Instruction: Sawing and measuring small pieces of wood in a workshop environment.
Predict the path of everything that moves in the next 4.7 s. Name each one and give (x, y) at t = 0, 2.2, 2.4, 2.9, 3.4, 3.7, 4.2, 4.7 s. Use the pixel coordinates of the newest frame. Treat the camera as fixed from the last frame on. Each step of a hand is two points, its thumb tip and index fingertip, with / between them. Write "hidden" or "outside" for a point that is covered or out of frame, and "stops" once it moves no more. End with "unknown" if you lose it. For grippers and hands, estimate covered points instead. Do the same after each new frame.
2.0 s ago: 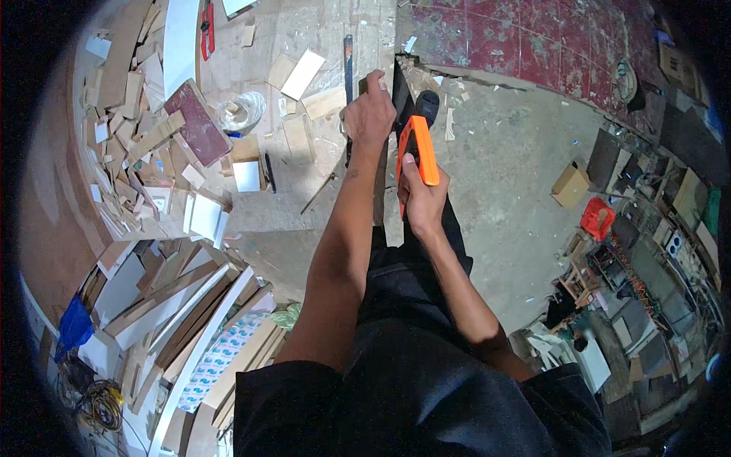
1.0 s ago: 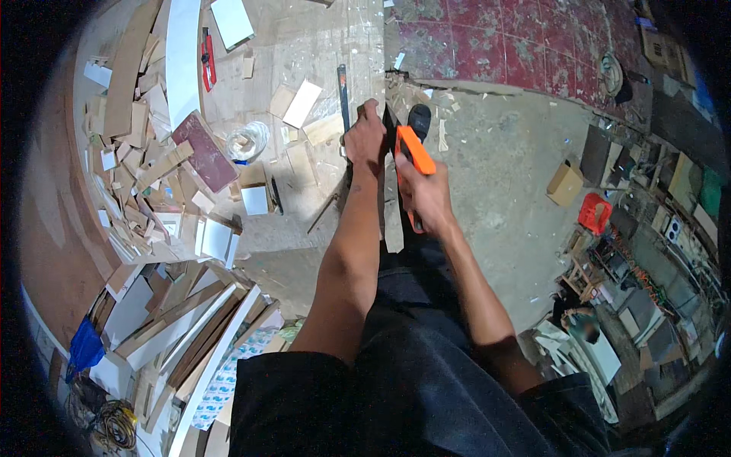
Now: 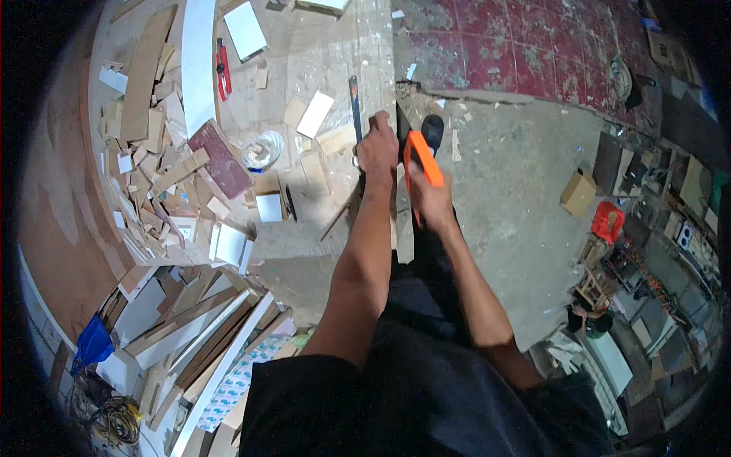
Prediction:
hand saw with orange handle: (413, 143) (412, 173) (412, 171) (422, 187) (438, 175) (452, 166) (459, 164) (463, 135)
small white-faced wood strip: hidden hidden hidden hidden (392, 160) (372, 149) (373, 161) (427, 207)
left hand: (384, 127)/(379, 114) (384, 126)/(379, 119) (385, 126)/(380, 117) (388, 127)/(383, 118) (376, 125)/(375, 111) (349, 122)/(345, 109) (382, 169)/(376, 153) (441, 209)/(439, 188)
right hand: (408, 169)/(414, 190) (412, 205)/(415, 222) (408, 204)/(419, 220) (418, 219)/(423, 223) (435, 201)/(443, 207) (447, 192)/(456, 201) (451, 190)/(458, 200) (453, 211)/(464, 187)

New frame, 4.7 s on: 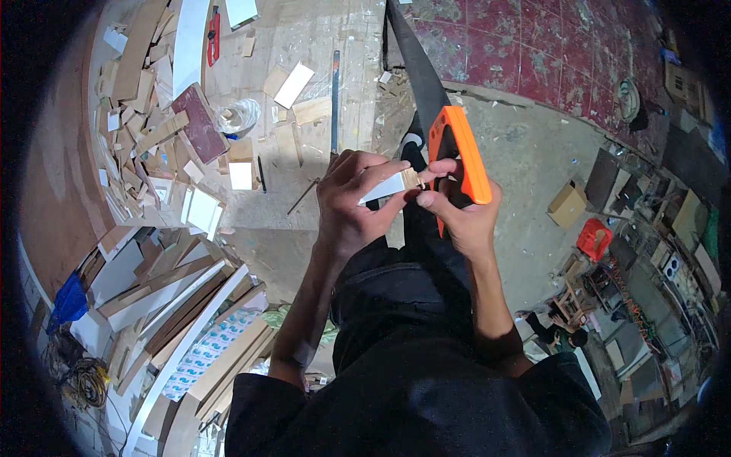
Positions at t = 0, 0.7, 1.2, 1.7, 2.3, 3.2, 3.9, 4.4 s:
hand saw with orange handle: (437, 114) (430, 137) (410, 137) (395, 133) (390, 132) (390, 135) (405, 149) (392, 123)
small white-faced wood strip: (388, 186) (413, 192) (373, 126) (370, 131) (364, 131) hidden hidden hidden
left hand: (405, 190)/(403, 166) (423, 198)/(425, 175) (375, 136)/(380, 122) (374, 132)/(379, 124) (372, 132)/(376, 125) (371, 109)/(377, 91) (371, 108)/(369, 88) (369, 105)/(368, 89)
right hand: (416, 193)/(432, 170) (440, 185)/(436, 189) (396, 178)/(410, 193) (386, 187)/(397, 196) (383, 179)/(393, 189) (377, 182)/(386, 192) (397, 187)/(405, 194) (380, 139)/(379, 141)

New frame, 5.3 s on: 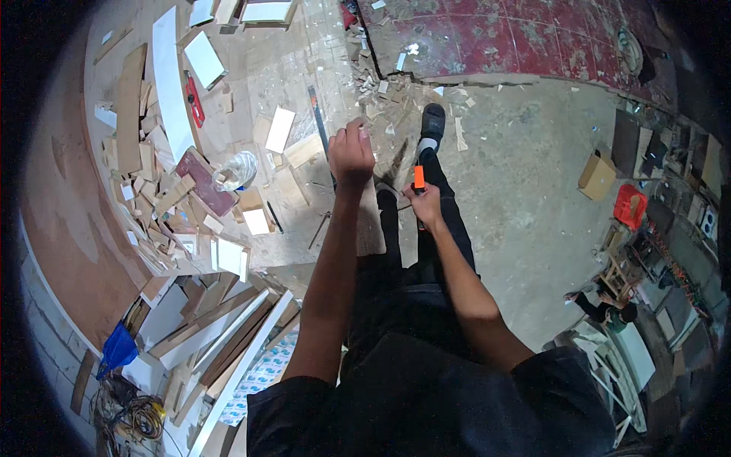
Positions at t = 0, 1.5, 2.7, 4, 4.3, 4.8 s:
hand saw with orange handle: (418, 171) (402, 254) (398, 325) (412, 213) (406, 174) (388, 158)
small white-faced wood strip: hidden (390, 328) (349, 405) hidden hidden hidden
left hand: (360, 134)/(358, 120) (334, 347)/(381, 288) (302, 429)/(348, 369) (357, 148)/(348, 145) (372, 135)/(369, 125) (360, 134)/(359, 116)
right hand: (401, 186)/(402, 191) (413, 321)/(415, 310) (398, 381)/(407, 360) (419, 231)/(428, 242) (403, 215)/(418, 226) (389, 213)/(403, 220)

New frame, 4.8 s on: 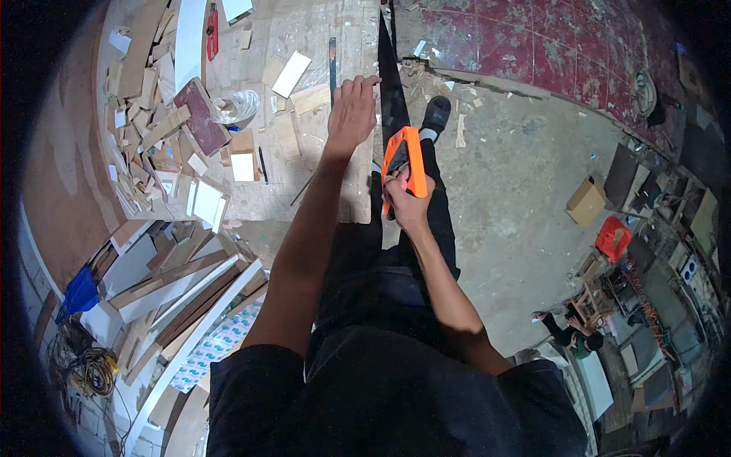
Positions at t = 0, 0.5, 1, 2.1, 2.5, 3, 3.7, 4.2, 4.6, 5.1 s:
hand saw with orange handle: (397, 123) (393, 126) (392, 125) (429, 147) (419, 152) (369, 162) (357, 120) (349, 111) (327, 109) (309, 127)
small white-faced wood strip: hidden hidden hidden hidden (233, 350) (199, 411) (195, 401) (254, 335) (271, 315) (266, 257)
left hand: (373, 96)/(377, 79) (373, 98)/(379, 80) (377, 98)/(379, 81) (354, 92)/(354, 97) (180, 271)/(270, 217) (177, 368)/(251, 342) (189, 367)/(231, 333) (261, 310)/(283, 290) (269, 286)/(293, 282) (234, 238)/(262, 222)
right hand: (386, 179)/(399, 188) (380, 182)/(394, 192) (382, 178)/(393, 187) (407, 191)/(416, 199) (400, 191)/(415, 205) (346, 210)/(360, 209) (348, 204)/(353, 188) (335, 196)/(350, 181) (318, 207)/(331, 178) (279, 249)/(280, 238)

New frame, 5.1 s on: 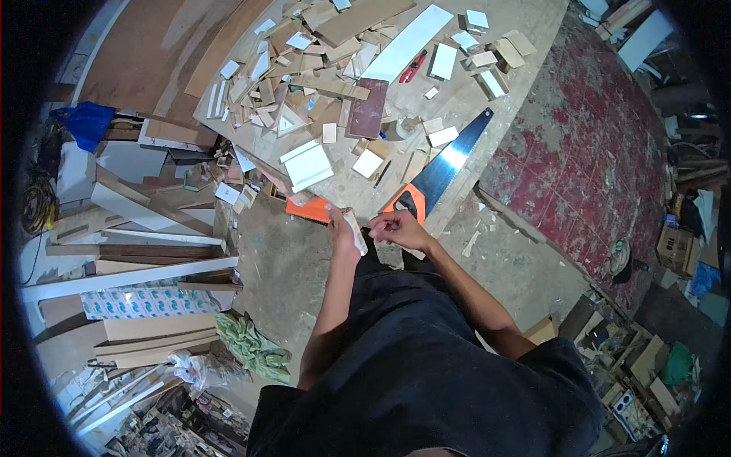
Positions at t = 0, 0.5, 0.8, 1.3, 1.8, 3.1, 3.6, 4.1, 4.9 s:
small white-faced wood strip: (356, 232) (327, 185) (329, 156) stops
black pen: (383, 174) (383, 174) (383, 174) (383, 174) (383, 174) (383, 174) (397, 179) (390, 177) (405, 182)
left hand: (331, 202)/(352, 209) (320, 168)/(341, 178) (295, 193)/(298, 200) (291, 207)/(299, 212) (289, 207)/(297, 213) (308, 177)/(306, 177) (329, 163)/(323, 167) (316, 162)/(316, 159) (299, 193)/(300, 191)
right hand: (374, 232)/(373, 226) (341, 198)/(345, 196) (342, 172)/(350, 170) (345, 170)/(349, 164) (343, 170)/(350, 167) (374, 179)/(385, 182) (398, 180)/(409, 186) (392, 184)/(404, 187) (404, 183)/(412, 196)

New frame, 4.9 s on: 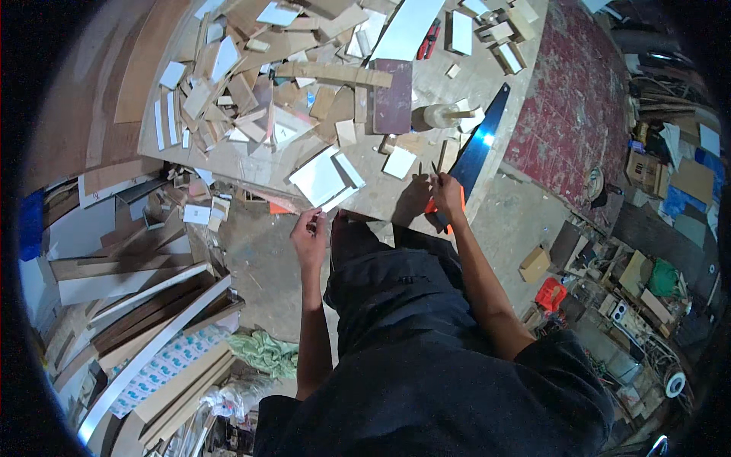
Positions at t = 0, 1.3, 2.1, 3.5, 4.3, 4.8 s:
metal ruler square with black head: hidden (477, 145) (366, 201) (368, 173) (375, 170) (376, 168)
black pen: (436, 173) (530, 200) (500, 173) (427, 150) (426, 155) (396, 160)
left hand: (324, 213)/(322, 209) (466, 183)/(458, 174) (385, 243)/(376, 245) (340, 195)/(335, 185) (350, 188)/(342, 185) (350, 189)/(344, 186)
right hand: (433, 172)/(440, 182) (508, 204)/(519, 206) (481, 184)/(496, 181) (401, 157)/(412, 160) (401, 161)/(413, 165) (369, 173)/(383, 171)

